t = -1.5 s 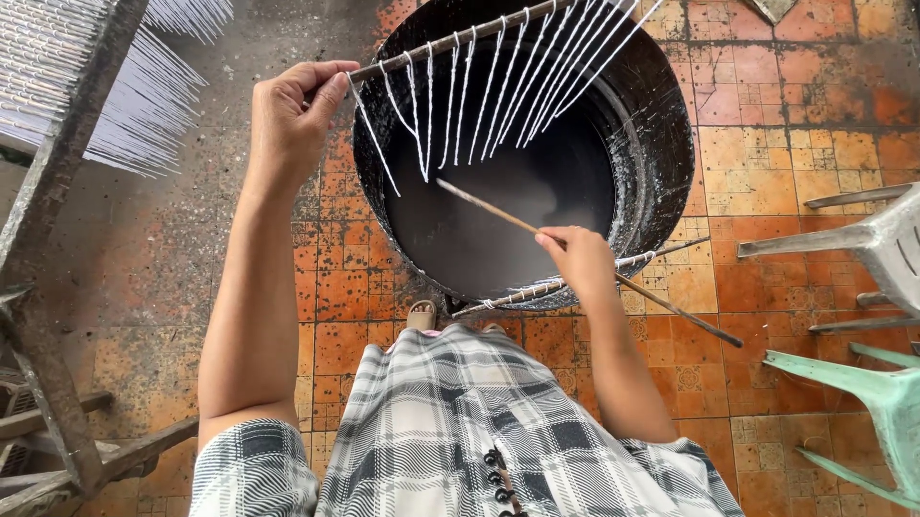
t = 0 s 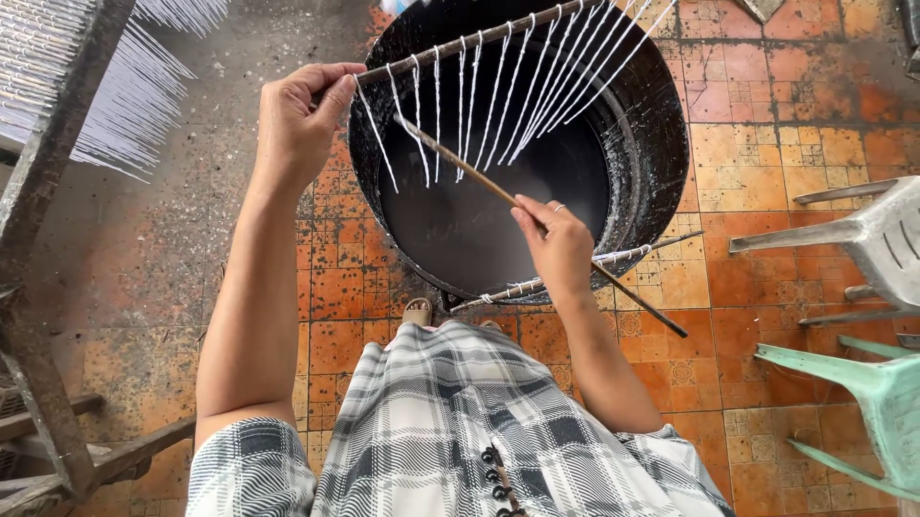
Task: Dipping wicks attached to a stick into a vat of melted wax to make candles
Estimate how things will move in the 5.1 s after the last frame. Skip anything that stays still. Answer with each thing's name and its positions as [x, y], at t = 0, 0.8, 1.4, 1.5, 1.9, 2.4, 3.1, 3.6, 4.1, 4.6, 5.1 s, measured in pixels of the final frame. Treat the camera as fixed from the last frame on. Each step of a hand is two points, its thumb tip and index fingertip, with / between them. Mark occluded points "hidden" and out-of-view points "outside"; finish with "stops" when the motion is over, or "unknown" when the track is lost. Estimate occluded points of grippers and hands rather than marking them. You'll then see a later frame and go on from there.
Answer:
wooden stick with hanging white wicks: [510, 27] [538, 30] [587, 101] [590, 107] [587, 148] [568, 182] [595, 159] [463, 159] [31, 355] outside outside
bare thin wooden stick: [543, 225] [589, 282] [801, 176] [811, 180] [808, 152] [767, 187] [803, 184] [664, 235] [481, 300] [8, 204] outside
left hand: [351, 79]/[365, 74] [367, 72]/[383, 64] [407, 119]/[410, 117] [410, 123]/[412, 120] [413, 143]/[415, 147] [427, 182]/[430, 184] [434, 167]/[438, 163] [99, 235]/[85, 223] outside outside outside
right hand: [516, 212]/[520, 197] [522, 263]/[529, 266] [752, 205]/[747, 196] [768, 189]/[772, 178] [769, 167]/[809, 154] [752, 177]/[751, 178] [804, 151]/[809, 165] unknown

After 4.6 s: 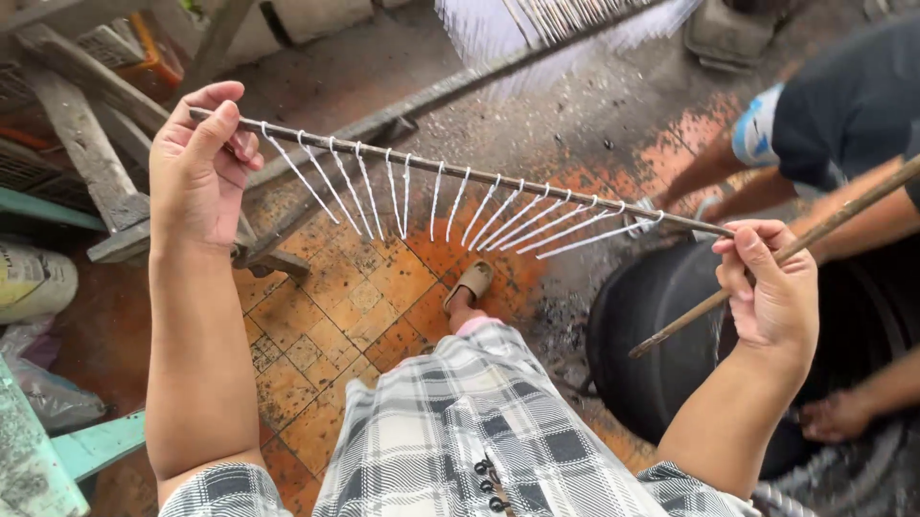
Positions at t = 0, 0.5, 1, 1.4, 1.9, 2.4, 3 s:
wooden stick with hanging white wicks: [453, 171] outside outside outside outside outside outside
bare thin wooden stick: [805, 241] outside outside [529, 7] [521, 43] [521, 38] [557, 88]
left hand: [236, 107]/[236, 93] outside outside outside outside outside outside
right hand: [744, 232]/[736, 231] outside outside [508, 18]/[515, 18] [507, 44]/[508, 48] [505, 37]/[509, 42] [542, 81]/[548, 86]

